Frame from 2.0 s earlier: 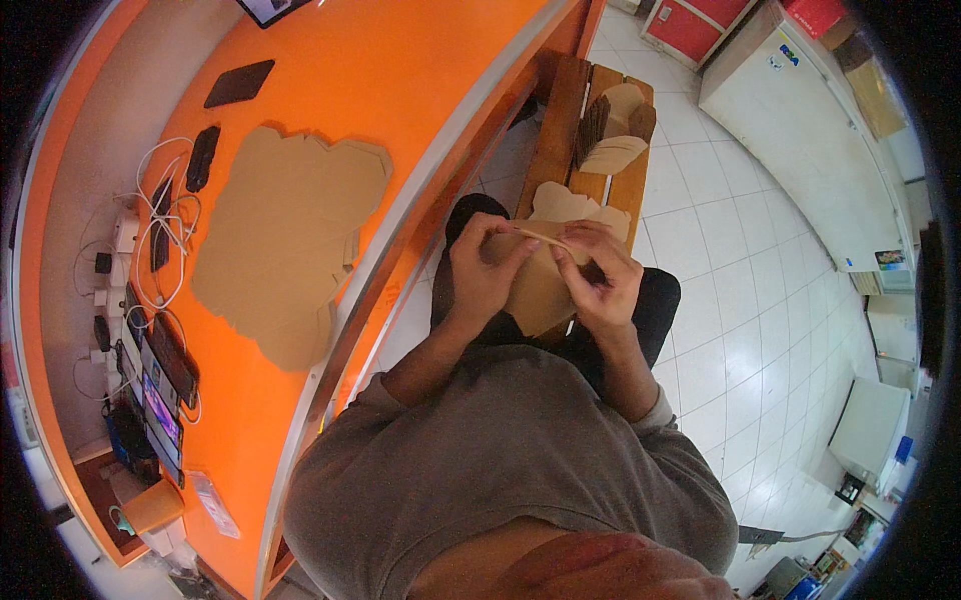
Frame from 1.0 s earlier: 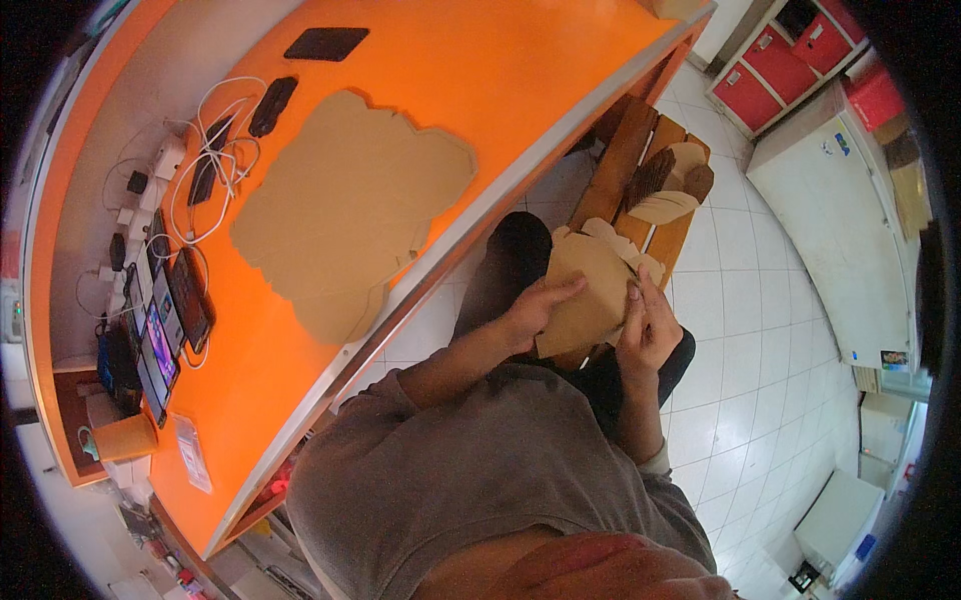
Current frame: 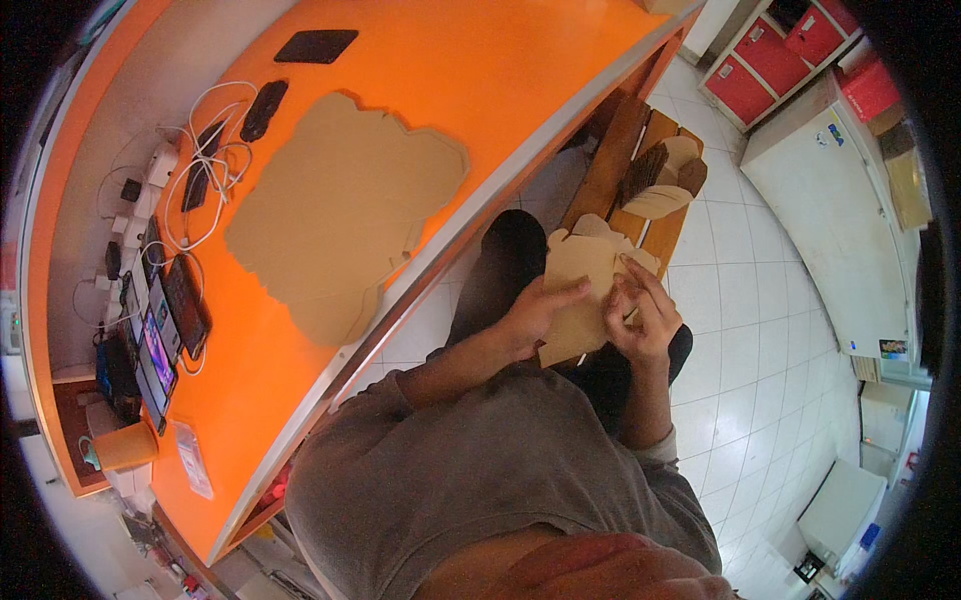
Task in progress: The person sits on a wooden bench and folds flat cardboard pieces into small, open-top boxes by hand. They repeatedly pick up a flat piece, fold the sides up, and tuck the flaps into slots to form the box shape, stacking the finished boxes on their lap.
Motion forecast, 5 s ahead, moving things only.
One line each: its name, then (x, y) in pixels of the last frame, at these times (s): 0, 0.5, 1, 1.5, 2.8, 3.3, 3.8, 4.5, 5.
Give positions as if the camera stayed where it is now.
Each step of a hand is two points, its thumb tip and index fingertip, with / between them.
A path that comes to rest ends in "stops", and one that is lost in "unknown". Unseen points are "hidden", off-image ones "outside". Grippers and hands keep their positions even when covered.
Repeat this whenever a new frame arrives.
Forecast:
folded brown cardboard box: (583, 294) (585, 298) (598, 297) (590, 303) (594, 285) (595, 283) (598, 301) (583, 309) (626, 269)
left hand: (582, 278)/(592, 279) (592, 295)/(595, 270) (602, 318)/(607, 290) (588, 313)/(591, 300) (562, 268)/(589, 267) (579, 275)/(593, 258) (584, 284)/(605, 278) (565, 337)/(580, 301) (592, 303)/(568, 203)
right hand: (624, 287)/(622, 279) (633, 283)/(622, 267) (639, 284)/(631, 277) (601, 311)/(609, 287) (610, 317)/(626, 316) (618, 315)/(636, 313) (614, 325)/(630, 275) (596, 348)/(615, 275) (646, 322)/(686, 258)

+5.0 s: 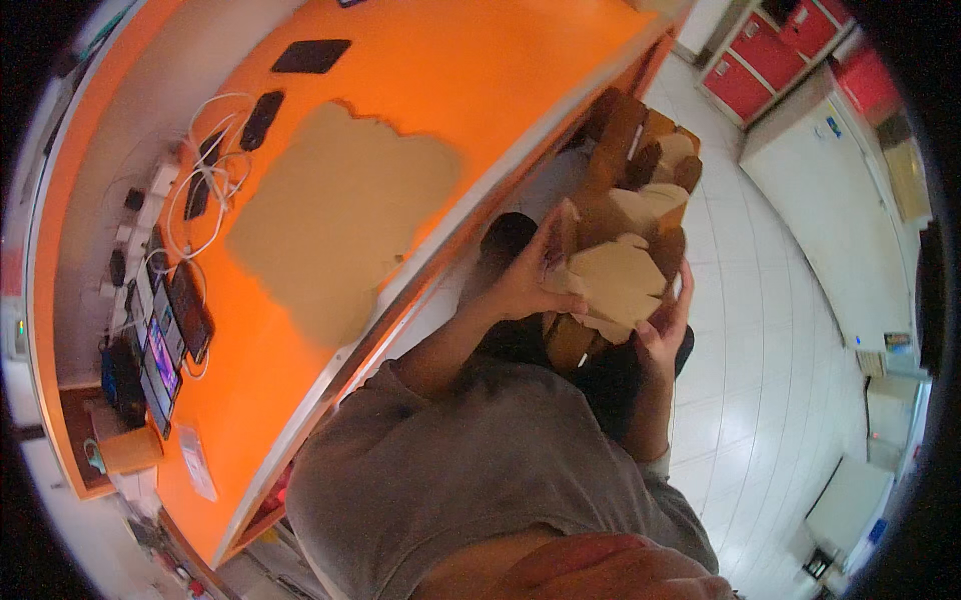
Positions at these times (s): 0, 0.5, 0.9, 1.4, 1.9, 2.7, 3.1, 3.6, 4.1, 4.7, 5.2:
folded brown cardboard box: (619, 267) (686, 287) (725, 296) (720, 271) hidden hidden hidden hidden hidden hidden hidden
stack of nested cardboard boxes: (665, 165) (665, 165) (659, 174) (680, 225) (631, 248) (575, 317) (575, 306) (546, 290) (617, 233) (680, 185) (680, 185)
left hand: (586, 302)/(560, 204) (622, 255)/(607, 191) (648, 207)/(638, 149) (643, 261)/(633, 189) (594, 278)/(581, 203) (550, 349)/(564, 273) (559, 344)/(566, 261) (517, 343)/(521, 250) (538, 301)/(521, 223) (547, 297)/(548, 256) (558, 306)/(561, 269)
right hand: (640, 320)/(680, 255) (683, 313)/(713, 288) (725, 329)/(741, 313) (678, 266)/(752, 266) (722, 309)/(714, 287) (571, 330)/(565, 300) (580, 314)/(577, 284) (549, 351)/(587, 243) (623, 271)/(664, 209) (665, 218)/(721, 214) (600, 316)/(598, 302)

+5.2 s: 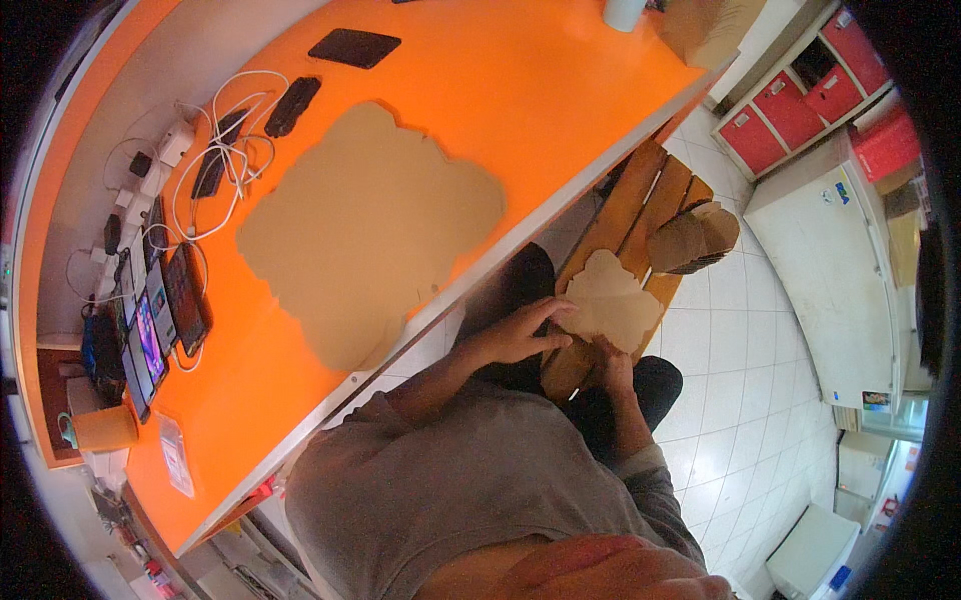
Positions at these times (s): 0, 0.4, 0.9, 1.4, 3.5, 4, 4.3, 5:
die-cut brown cardboard box blank: (607, 304) (616, 306) (588, 334) (618, 334) (649, 324) (650, 306) (657, 340) (649, 345)
left hand: (568, 346)/(576, 309) (570, 346)/(577, 321) (554, 301)/(578, 310) (568, 307)/(586, 315) (598, 307)/(625, 305) (625, 362)/(632, 334) (627, 359)/(631, 334) (623, 375)/(633, 345)
right hand: (597, 354)/(597, 340) (610, 340)/(610, 333) (579, 373)/(581, 347) (598, 329)/(610, 311) (663, 355)/(664, 350) (652, 359)/(662, 346) (644, 376)/(661, 358) (646, 360)/(664, 353)

